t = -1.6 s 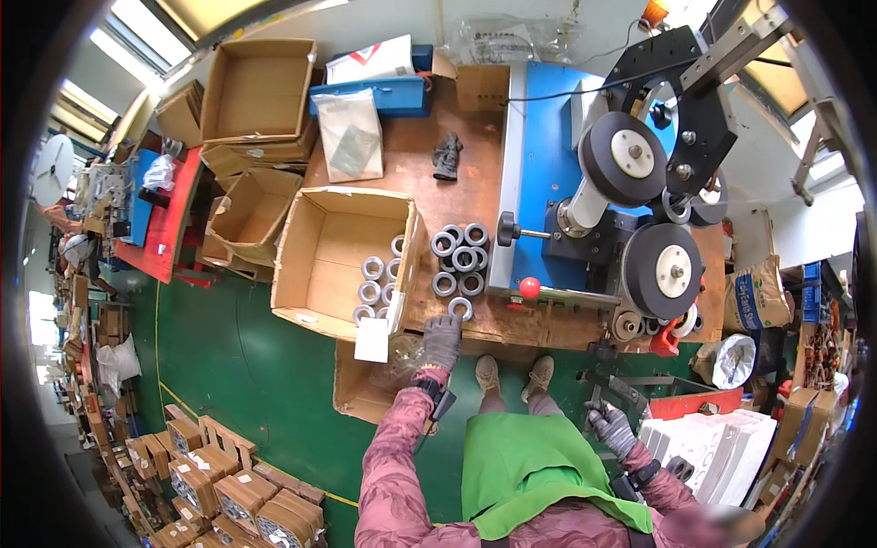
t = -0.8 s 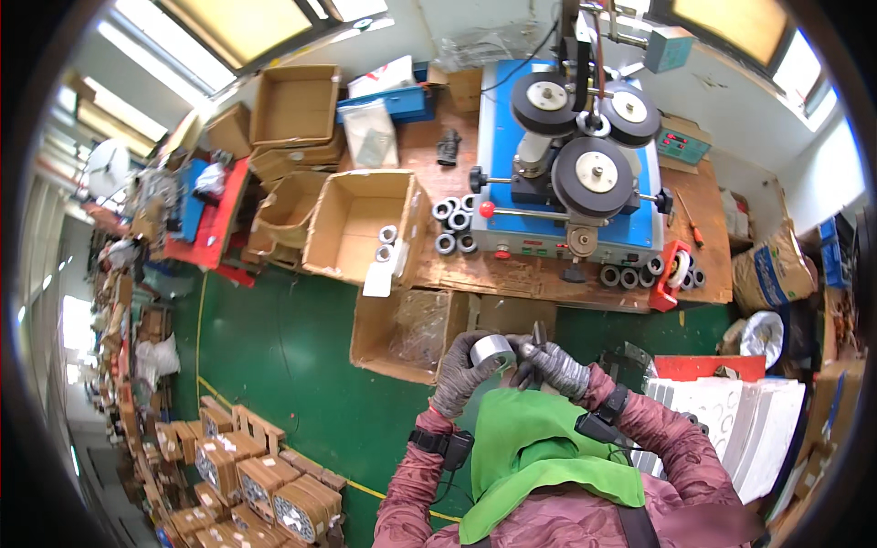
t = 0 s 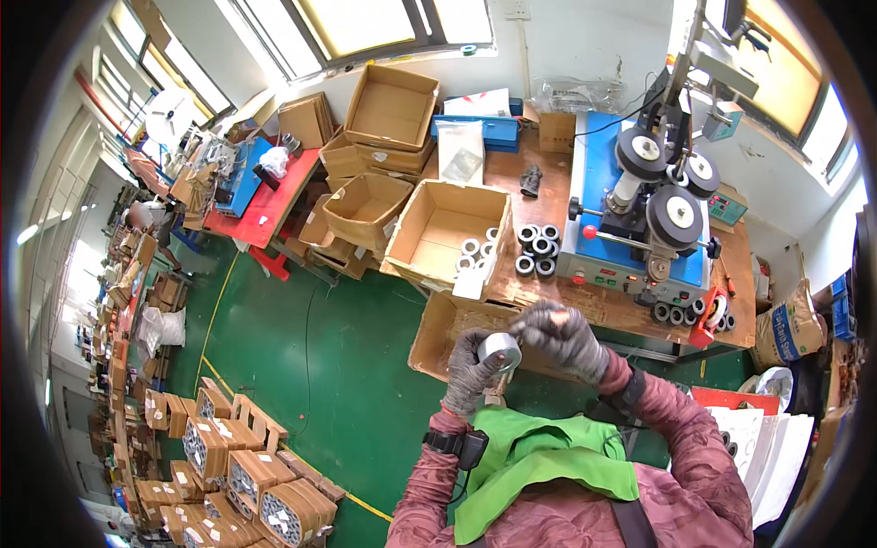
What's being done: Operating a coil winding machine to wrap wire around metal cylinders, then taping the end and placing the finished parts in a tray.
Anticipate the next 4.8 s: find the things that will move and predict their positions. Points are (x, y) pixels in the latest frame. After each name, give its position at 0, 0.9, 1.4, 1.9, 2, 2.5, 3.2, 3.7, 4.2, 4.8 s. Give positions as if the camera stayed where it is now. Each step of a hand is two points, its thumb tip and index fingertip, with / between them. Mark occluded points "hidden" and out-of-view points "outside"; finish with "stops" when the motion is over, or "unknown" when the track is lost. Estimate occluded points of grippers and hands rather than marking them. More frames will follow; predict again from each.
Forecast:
silver film-wrapped metal ring: (499, 352) (432, 345) (437, 331) (391, 335) (364, 350) (419, 350) (417, 341) (427, 339) (547, 327) (574, 330)
small dark scissors: (528, 323) (465, 288) (475, 291) (496, 278) (516, 275) hidden hidden hidden hidden hidden
strip of clear plastic film: hidden hidden hidden (433, 325) (390, 340) (452, 346) hidden hidden hidden hidden
left hand: (503, 353)/(489, 336) (434, 347)/(423, 314) (414, 336)/(407, 318) (396, 338)/(397, 334) (369, 347)/(366, 347) (419, 350)/(423, 349) (426, 344)/(421, 335) (439, 347)/(433, 334) (553, 334)/(549, 329) (580, 336)/(575, 329)
right hand: (528, 332)/(517, 331) (448, 301)/(441, 307) (458, 299)/(448, 307) (482, 279)/(481, 286) (518, 271)/(518, 277) (466, 343)/(474, 344) (526, 332)/(525, 345) (600, 344)/(605, 337) (663, 354)/(665, 352) (696, 333)/(702, 334)

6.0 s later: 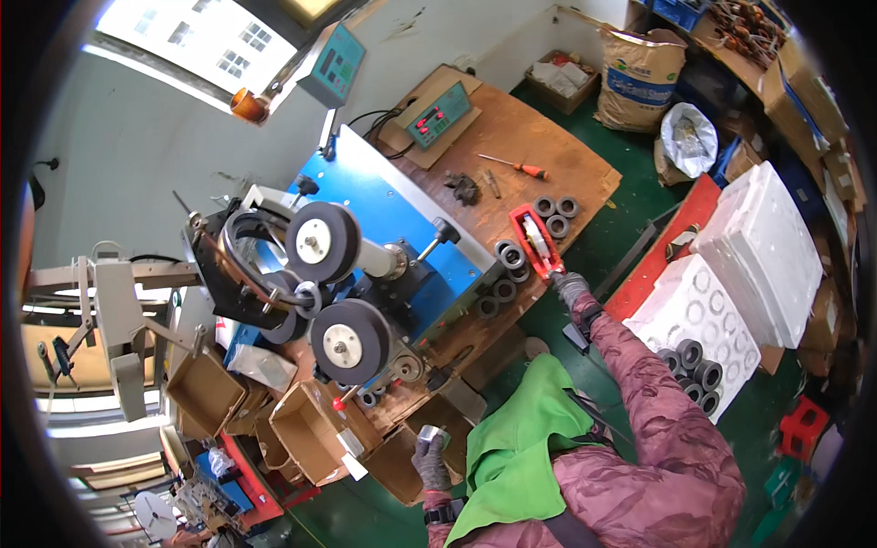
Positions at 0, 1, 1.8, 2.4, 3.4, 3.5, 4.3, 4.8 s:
silver film-wrapped metal ring: (433, 437) (429, 429) (424, 448) (433, 449) (453, 399) (451, 395) (448, 426) (457, 417)
left hand: (438, 438)/(435, 429) (434, 433)/(434, 423) (430, 460)/(431, 443) (438, 461)/(435, 450) (468, 428)/(453, 417) (472, 437)/(458, 424) (456, 434)/(447, 426) (466, 424)/(456, 418)
right hand: (550, 273)/(558, 289) (524, 336)/(531, 342) (448, 444)/(446, 421) (454, 445)/(448, 420) (454, 398)/(455, 379) (454, 394)/(453, 378) (561, 264)/(567, 247) (558, 281)/(567, 272)

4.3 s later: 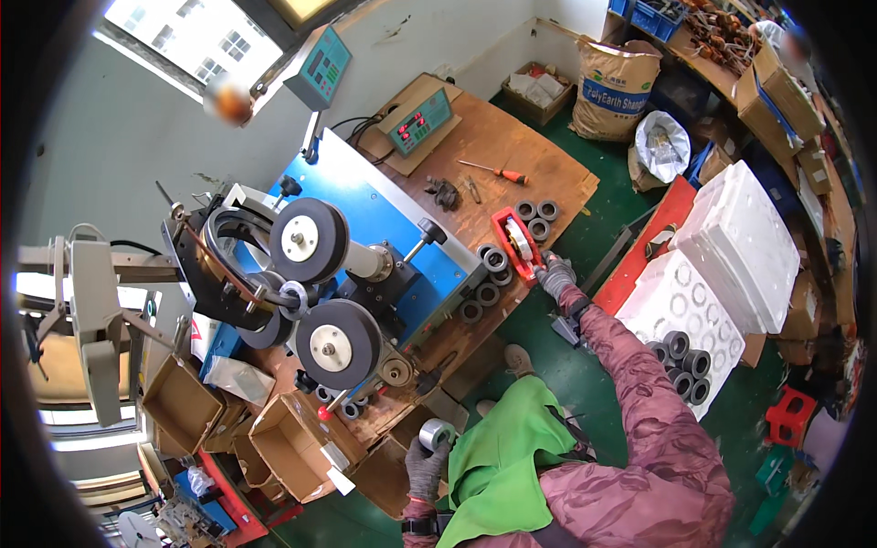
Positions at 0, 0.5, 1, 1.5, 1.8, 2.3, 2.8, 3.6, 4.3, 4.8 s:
silver film-wrapped metal ring: (437, 434) (445, 424) (455, 420) (464, 417) (459, 409) (458, 419) (433, 425) (311, 419) hidden hidden
left hand: (447, 441)/(436, 434) (455, 431)/(444, 425) (468, 431)/(456, 425) (474, 428)/(459, 419) (465, 422)/(452, 404) (471, 433)/(455, 412) (448, 431)/(443, 421) (318, 423)/(314, 418) (324, 405)/(327, 400) (407, 412)/(410, 406)
right hand: (538, 267)/(544, 251) (536, 284)/(544, 276) (536, 277)/(546, 275) (532, 322)/(533, 322) (483, 399)/(473, 387) (484, 397)/(482, 377) (447, 424)/(423, 410) (566, 359)/(570, 356) (543, 390)/(549, 380) (630, 400)/(634, 390)

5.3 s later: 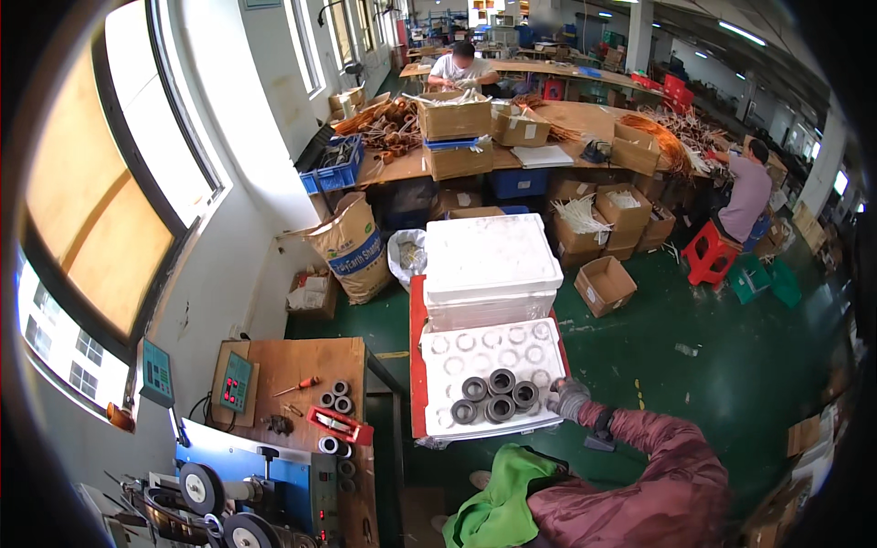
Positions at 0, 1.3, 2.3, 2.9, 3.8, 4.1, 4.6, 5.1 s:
left hand: (414, 535)/(412, 529) outside outside outside stops
right hand: (547, 405)/(552, 388) (559, 354)/(568, 358) (571, 354)/(583, 355) (558, 353)/(571, 354) stops

